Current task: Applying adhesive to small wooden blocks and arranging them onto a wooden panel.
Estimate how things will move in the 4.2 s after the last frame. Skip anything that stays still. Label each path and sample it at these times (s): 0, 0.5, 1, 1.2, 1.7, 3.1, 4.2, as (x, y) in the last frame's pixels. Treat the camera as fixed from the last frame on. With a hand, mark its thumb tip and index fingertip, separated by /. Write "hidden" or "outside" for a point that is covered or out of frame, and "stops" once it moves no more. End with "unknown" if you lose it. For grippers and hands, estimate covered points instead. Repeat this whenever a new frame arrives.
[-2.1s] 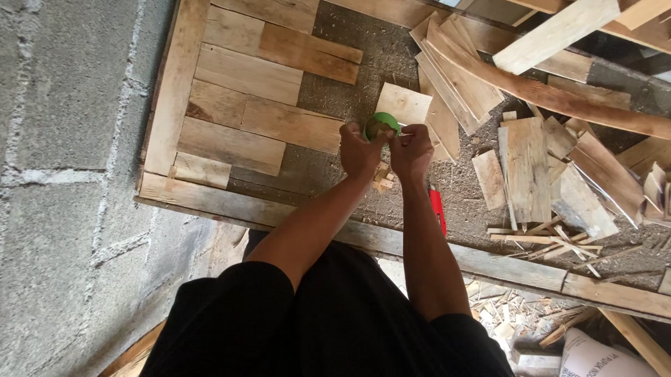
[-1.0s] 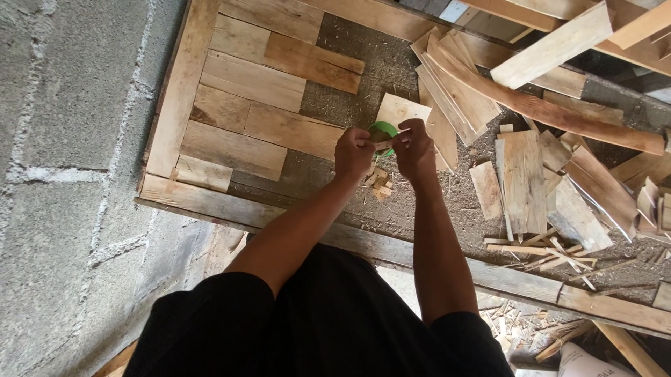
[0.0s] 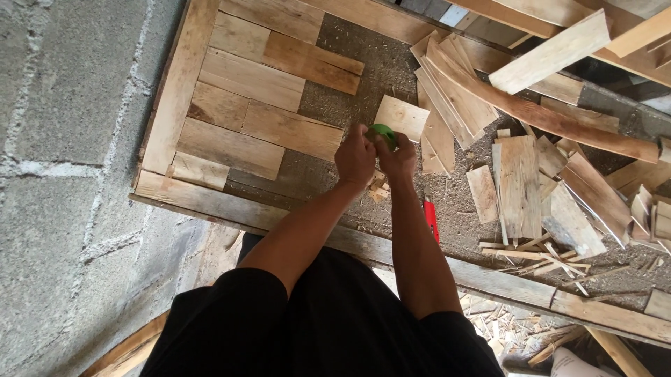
small thin tan strip: (375, 140) (353, 146) (285, 149) (263, 149) (222, 143) (230, 125) (228, 123)
left hand: (369, 140)/(364, 130) (342, 148)/(330, 139) (261, 158)/(248, 152) (232, 151)/(220, 146) (186, 147)/(171, 144) (187, 143)/(182, 121) (186, 142)/(183, 121)
right hand: (378, 138)/(389, 135) (383, 124)/(392, 116) (277, 142)/(280, 142) (247, 139)/(252, 143) (187, 135)/(196, 135) (198, 108)/(201, 111) (194, 99)/(199, 98)

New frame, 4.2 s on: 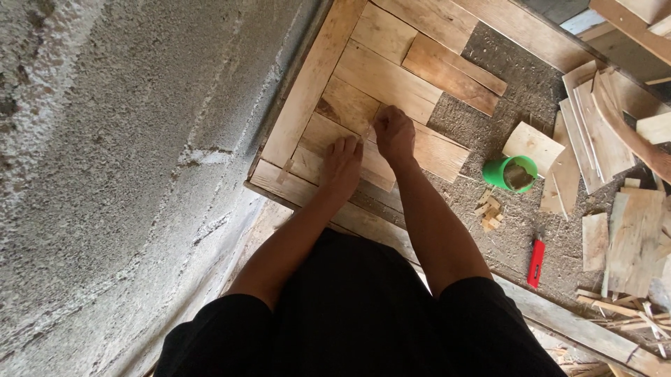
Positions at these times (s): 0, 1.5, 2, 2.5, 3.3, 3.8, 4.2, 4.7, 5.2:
small thin tan strip: hidden hidden hidden hidden (538, 222) (529, 220) (534, 223) (553, 229) (550, 223)
left hand: (355, 159)/(358, 139) (390, 206)/(392, 190) (399, 226)/(398, 211) (500, 236)/(499, 221) (535, 219)/(527, 216) (535, 219)/(503, 203) (534, 214)/(503, 201) (540, 216)/(538, 210) (532, 214)/(535, 209)
right hand: (375, 120)/(382, 121) (519, 231)/(511, 233) (534, 222)/(535, 216) (560, 233)/(574, 228) (547, 229)/(546, 225) (539, 223)/(553, 225) (544, 229)/(562, 234) (570, 233)/(586, 230) (562, 225)/(578, 220)

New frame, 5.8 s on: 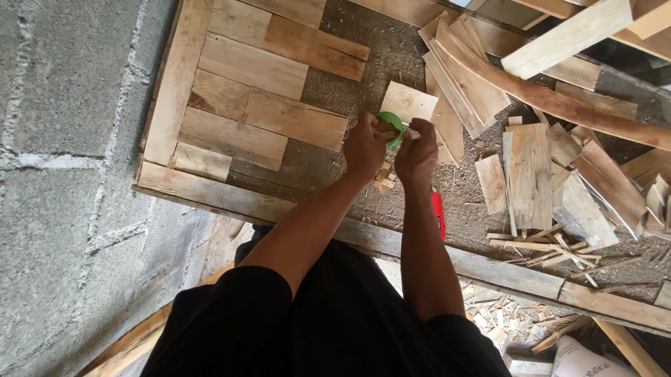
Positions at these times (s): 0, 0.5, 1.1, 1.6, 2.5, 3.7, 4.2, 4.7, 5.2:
small thin tan strip: (393, 137) (389, 133) (350, 112) (279, 51) outside outside outside outside outside
left hand: (379, 132)/(374, 121) (378, 127)/(373, 117) (337, 111)/(325, 100) (248, 43)/(233, 37) outside outside outside outside outside
right hand: (414, 127)/(416, 120) (399, 126)/(401, 128) (352, 105)/(354, 103) (257, 19)/(258, 21) outside outside outside outside outside

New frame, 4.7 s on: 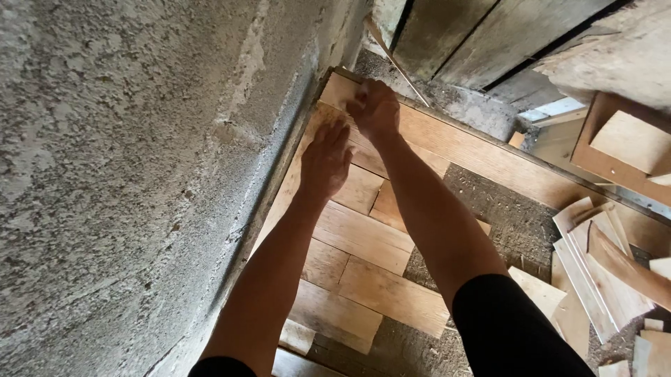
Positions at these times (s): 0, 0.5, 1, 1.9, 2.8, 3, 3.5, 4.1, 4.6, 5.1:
small thin tan strip: hidden hidden hidden outside outside outside outside (516, 370) outside outside
left hand: (353, 149)/(347, 125) (334, 136)/(328, 112) (366, 249)/(367, 242) outside outside outside outside (523, 374)/(487, 343) outside/(496, 349) outside/(532, 376)
right hand: (343, 104)/(358, 95) (353, 108)/(361, 96) (430, 304)/(427, 300) outside outside outside outside outside outside outside

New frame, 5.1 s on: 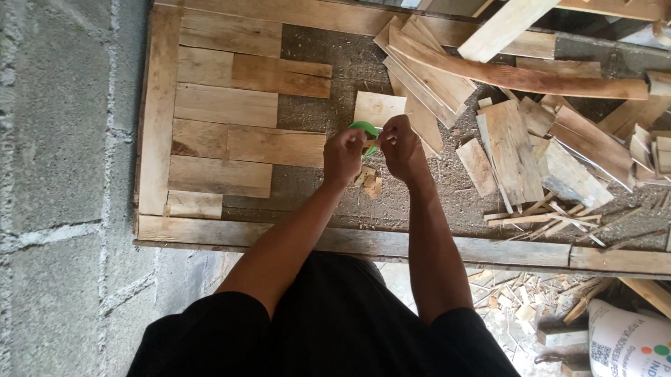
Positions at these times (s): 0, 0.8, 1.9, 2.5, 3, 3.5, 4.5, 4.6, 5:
small thin tan strip: (371, 142) (367, 141) (311, 124) (150, 72) (114, 65) (113, 68) (108, 62) (106, 62) hidden
left hand: (359, 134)/(360, 130) (359, 141)/(355, 137) (306, 124)/(292, 112) (161, 108)/(148, 104) (131, 92)/(103, 77) (127, 89)/(106, 70) (126, 87)/(104, 69) (124, 86)/(103, 68) (104, 86)/(95, 68)
right hand: (384, 137)/(390, 128) (374, 131)/(382, 121) (318, 113)/(321, 110) (152, 62)/(154, 63) (107, 53)/(107, 41) (113, 56)/(110, 44) (104, 42)/(103, 39) (103, 44)/(102, 39) (106, 67)/(91, 32)

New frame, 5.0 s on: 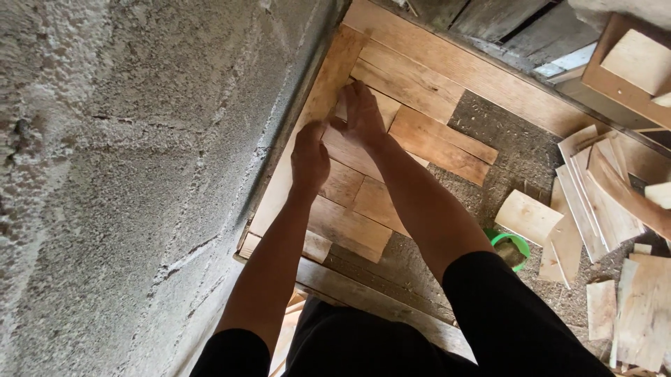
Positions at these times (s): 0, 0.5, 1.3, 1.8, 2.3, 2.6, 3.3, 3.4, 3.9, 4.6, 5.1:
small thin tan strip: hidden hidden hidden (516, 334) (535, 356) (524, 331) (525, 291) (524, 287) (525, 288) (539, 296) (526, 283)
left hand: (320, 141)/(323, 123) (344, 196)/(337, 184) (458, 318)/(455, 309) (475, 331)/(473, 321) (520, 335)/(516, 321) (524, 329)/(525, 316) (524, 294)/(517, 274) (525, 289)/(503, 266) (528, 281)/(498, 265) (522, 286)/(522, 280) (526, 285)/(522, 276)
right hand: (331, 124)/(340, 91) (397, 224)/(394, 217) (517, 330)/(524, 318) (532, 338)/(529, 337) outside/(554, 374) (537, 343)/(536, 329) (532, 294)/(541, 291) (531, 293)/(545, 293) (538, 300)/(550, 301) (555, 305)/(576, 301) (526, 283)/(538, 274)

